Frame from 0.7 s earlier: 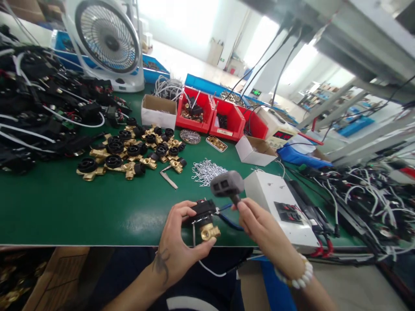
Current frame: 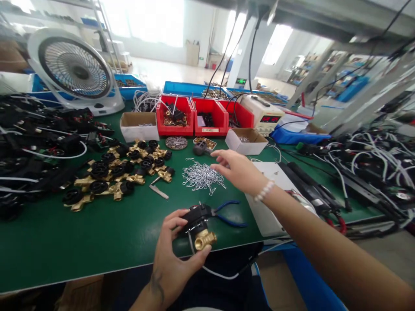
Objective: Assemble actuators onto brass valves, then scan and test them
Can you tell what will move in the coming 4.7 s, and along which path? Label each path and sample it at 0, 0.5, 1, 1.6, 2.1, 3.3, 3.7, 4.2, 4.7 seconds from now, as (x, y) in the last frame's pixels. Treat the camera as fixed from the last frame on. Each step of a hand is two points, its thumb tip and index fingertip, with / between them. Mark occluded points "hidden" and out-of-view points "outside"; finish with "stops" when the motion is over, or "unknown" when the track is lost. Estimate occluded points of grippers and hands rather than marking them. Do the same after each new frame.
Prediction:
black actuator with brass valve attached: (199, 225) (219, 220) (227, 219) (232, 207) (198, 178) (192, 176) (191, 176) (191, 175) (195, 179)
left hand: (203, 241)/(187, 224) (223, 242)/(217, 228) (222, 228)/(227, 230) (221, 204)/(215, 185) (193, 164)/(199, 168) (184, 162)/(197, 170) (180, 160)/(196, 172) (182, 161)/(195, 168) (190, 172)/(190, 170)
right hand: (213, 167)/(211, 158) (226, 227)/(220, 195) (232, 226)/(231, 200) (234, 209)/(231, 189) (256, 169)/(253, 169) (259, 165)/(262, 171) (259, 167)/(262, 171) (257, 167)/(260, 171) (235, 182)/(238, 183)

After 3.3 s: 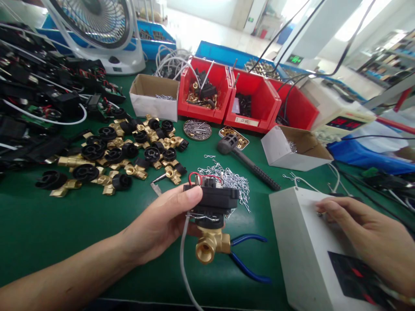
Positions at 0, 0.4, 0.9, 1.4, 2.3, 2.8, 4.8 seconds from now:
left hand: (203, 184)/(220, 196) (196, 176)/(217, 198) (200, 185)/(218, 192) (209, 208)/(208, 188) (217, 221)/(213, 193) (226, 241)/(213, 191) (214, 221)/(207, 161)
right hand: (325, 205)/(317, 207) (321, 206)/(317, 208) (318, 207)/(314, 206) (295, 256)/(289, 243) (267, 229)/(267, 203) (322, 203)/(318, 210) (306, 254)/(331, 202)

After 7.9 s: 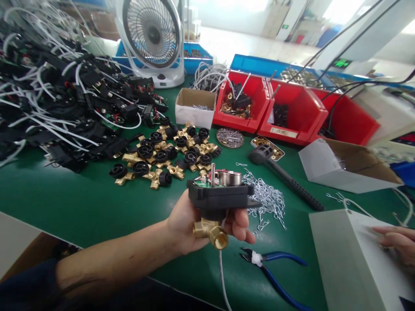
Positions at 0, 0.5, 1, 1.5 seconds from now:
black actuator with brass valve attached: (219, 203) (220, 204) (246, 199) (246, 200)
left hand: (223, 186)/(245, 220) (225, 185)/(247, 212) (245, 189)/(239, 172) (245, 185)/(239, 185)

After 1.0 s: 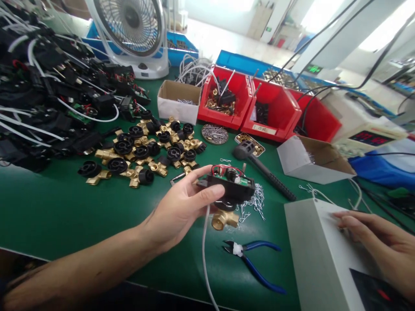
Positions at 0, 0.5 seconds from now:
left hand: (225, 183)/(221, 167) (225, 179)/(221, 179)

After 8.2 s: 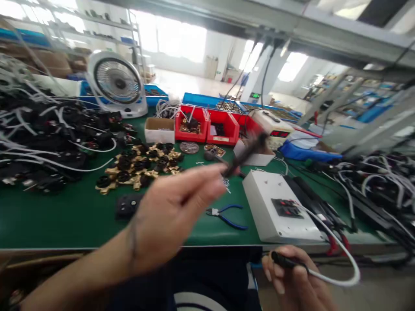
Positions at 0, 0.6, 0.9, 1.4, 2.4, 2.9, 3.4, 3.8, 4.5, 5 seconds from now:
black actuator with white cable: (130, 206) (130, 206) (130, 206) (130, 206) (130, 206) (130, 206) (130, 206) (136, 221) (202, 212) (231, 228)
white test cable with black connector: (289, 263) (289, 251) (301, 256) (299, 261) (295, 262) (285, 256) (243, 259) stops
left hand: (217, 182)/(233, 174) (250, 250)/(254, 244) (244, 246)/(246, 230) (250, 242)/(250, 243) (246, 234)/(234, 261) (245, 232)/(235, 255) (232, 264)/(227, 255) (141, 220)/(133, 203) (202, 218)/(198, 196) (212, 243)/(224, 234)
right hand: (304, 263)/(285, 249) (286, 252)/(273, 241) (308, 255)/(292, 247) (303, 260)/(289, 251) (296, 264)/(282, 255) (273, 254)/(263, 247) (282, 254)/(279, 234) (284, 185)/(279, 177) (265, 193)/(261, 183) (240, 250)/(234, 208)

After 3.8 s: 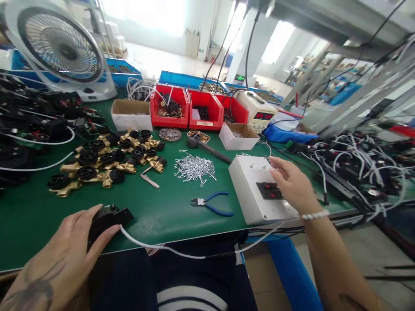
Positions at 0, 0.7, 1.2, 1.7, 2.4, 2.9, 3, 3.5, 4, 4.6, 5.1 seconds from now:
black actuator with white cable: (109, 223) (179, 209) (214, 225) (215, 239) (213, 250) (210, 247) (209, 245) (197, 251) (178, 209) (171, 197) (172, 202)
brass valve with black round cap: (112, 177) (112, 177) (112, 177) (112, 177) (112, 177) (112, 177) (112, 177) (112, 177) (112, 176) (156, 209) (201, 222)
left hand: (114, 221)/(103, 203) (182, 214)/(173, 190) (194, 241)/(206, 233) (186, 228)/(194, 220) (187, 228)/(193, 238) (190, 233)/(196, 243) (190, 235)/(200, 237) (198, 237)/(200, 246) (115, 182)/(117, 168) (167, 211)/(156, 191) (181, 212)/(171, 192)
right hand: (269, 168)/(265, 160) (252, 179)/(247, 167) (224, 247)/(219, 198) (237, 279)/(218, 210) (237, 284)/(215, 218) (235, 260)/(208, 214) (233, 258)/(206, 215) (217, 250)/(194, 218) (180, 205)/(180, 194) (176, 236)/(187, 203) (204, 237)/(197, 212)

